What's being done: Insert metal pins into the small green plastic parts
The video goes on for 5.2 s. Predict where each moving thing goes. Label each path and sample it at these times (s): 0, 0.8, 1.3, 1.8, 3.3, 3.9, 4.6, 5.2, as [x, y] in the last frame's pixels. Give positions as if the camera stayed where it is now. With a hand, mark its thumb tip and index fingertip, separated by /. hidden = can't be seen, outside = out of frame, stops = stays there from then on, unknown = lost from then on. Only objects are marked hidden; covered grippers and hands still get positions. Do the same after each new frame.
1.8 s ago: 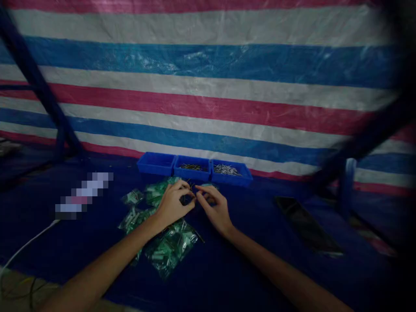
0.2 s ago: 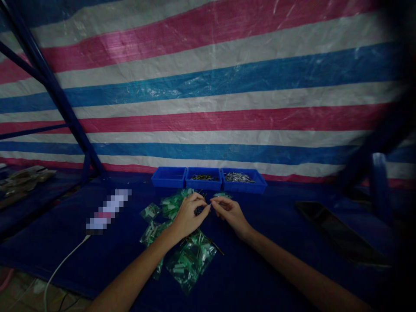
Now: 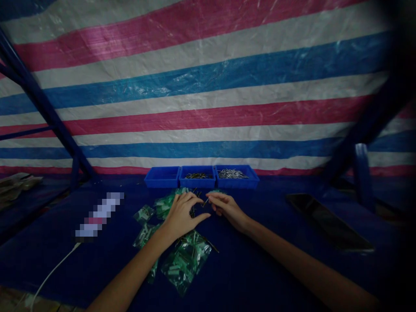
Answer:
thin metal pin: [214, 247] [214, 247] [207, 218] [206, 205] [204, 206] [201, 207] [203, 206] hidden
left hand: [209, 215]/[205, 204] [196, 202]/[198, 202] [200, 204]/[200, 207] [205, 206]/[203, 207] [201, 204]/[203, 205] [197, 201]/[197, 200] [201, 206]/[201, 207] [198, 205]/[196, 206]
right hand: [209, 199]/[205, 197] [213, 241]/[210, 233] [211, 224]/[209, 221] [205, 206]/[204, 207] [204, 208]/[205, 213] [203, 211]/[200, 210] [204, 207]/[204, 209] [210, 184]/[205, 173]

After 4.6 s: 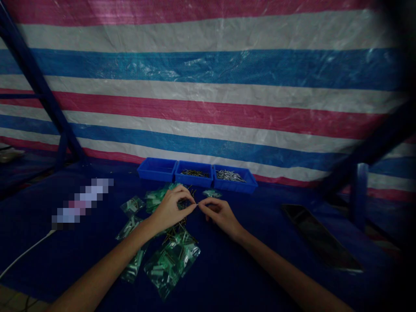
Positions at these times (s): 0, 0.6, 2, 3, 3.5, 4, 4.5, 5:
thin metal pin: hidden hidden hidden [201, 210] [200, 210] [201, 207] [202, 202] hidden
left hand: [196, 205]/[196, 205] [192, 202]/[190, 203] [197, 207]/[191, 210] [202, 213]/[202, 212] [200, 207]/[199, 207] [198, 211]/[198, 210] [197, 205]/[192, 202] [184, 193]/[188, 195]
right hand: [199, 206]/[198, 207] [208, 183]/[204, 170] [206, 227]/[203, 217] [202, 206]/[198, 203] [196, 214]/[196, 216] [203, 204]/[200, 203] [207, 199]/[203, 199] [200, 179]/[198, 171]

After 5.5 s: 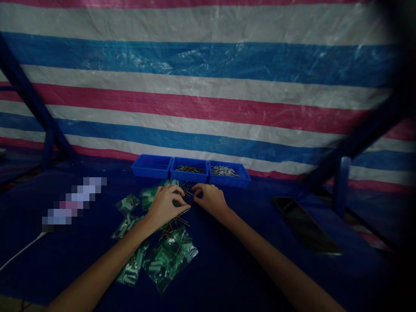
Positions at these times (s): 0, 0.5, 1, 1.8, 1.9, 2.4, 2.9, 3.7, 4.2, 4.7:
thin metal pin: [191, 194] [186, 188] [185, 187] hidden hidden hidden hidden hidden hidden hidden
thin metal pin: hidden hidden hidden hidden hidden [184, 214] [193, 203] [188, 187] [187, 192] [188, 188]
left hand: [190, 206]/[186, 208] [187, 190]/[186, 191] [184, 186]/[183, 186] [182, 190]/[183, 191] [180, 187]/[183, 189] [184, 190]/[178, 199] [185, 190]/[182, 203] [185, 187]/[186, 188] [186, 189]/[186, 190] [189, 192]/[189, 192]
right hand: [197, 197]/[192, 190] [188, 194]/[191, 188] [186, 191]/[185, 192] [198, 187]/[193, 179] [195, 203]/[190, 200] [189, 217]/[187, 213] [195, 201]/[195, 200] [189, 188]/[189, 190] [188, 196]/[188, 197] [190, 186]/[188, 186]

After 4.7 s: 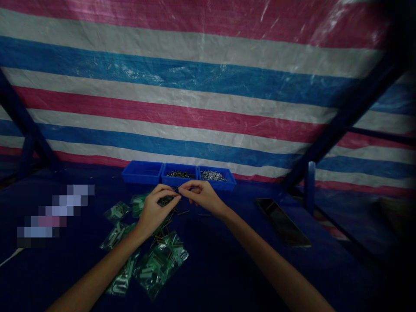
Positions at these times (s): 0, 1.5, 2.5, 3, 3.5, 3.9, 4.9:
left hand: [179, 196]/[180, 197] [184, 200]/[180, 212] [174, 189]/[175, 190] [173, 188]/[173, 189] [178, 196]/[177, 192] [175, 194]/[177, 196] [181, 193]/[182, 190]
right hand: [181, 191]/[179, 191] [202, 215]/[199, 212] [181, 186]/[180, 187] [174, 192]/[173, 194] [184, 178]/[182, 181] [183, 205]/[182, 202] [184, 194]/[183, 195]

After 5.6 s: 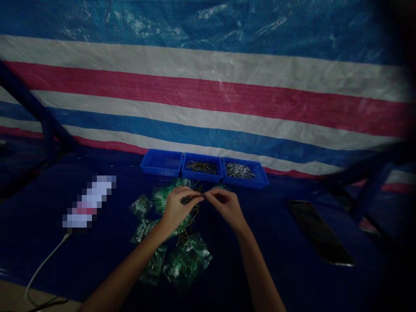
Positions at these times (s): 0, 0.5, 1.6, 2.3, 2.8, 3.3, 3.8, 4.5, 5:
left hand: [203, 198]/[202, 196] [196, 192]/[197, 190] [197, 191]/[194, 198] [201, 197]/[198, 202] [200, 195]/[201, 194] [195, 189]/[196, 190] stops
right hand: [205, 194]/[204, 196] [213, 187]/[209, 185] [204, 199]/[201, 195] [213, 185]/[212, 179] [207, 189]/[206, 183] [202, 196]/[201, 188] [202, 194]/[201, 188] [198, 197]/[196, 189] [200, 195]/[198, 194]

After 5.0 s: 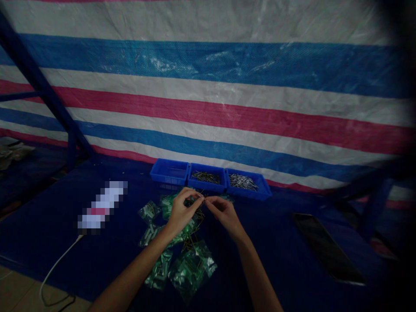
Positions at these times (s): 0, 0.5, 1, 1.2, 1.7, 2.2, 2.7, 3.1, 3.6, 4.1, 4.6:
left hand: [202, 197]/[203, 197] [203, 202]/[203, 202] [201, 198]/[201, 199] [203, 201]/[203, 201] [193, 191]/[195, 192] [198, 196]/[195, 201] [198, 195]/[197, 200] [206, 205]/[205, 203] [199, 197]/[199, 197] [206, 208]/[205, 206] [200, 203]/[203, 204]
right hand: [206, 201]/[203, 202] [209, 202]/[207, 201] [202, 207]/[199, 208] [208, 199]/[206, 201] [216, 192]/[216, 180] [206, 204]/[201, 199] [209, 198]/[206, 197] [210, 197]/[207, 195] [199, 204]/[197, 205] [208, 197]/[205, 197] [218, 193]/[214, 191]

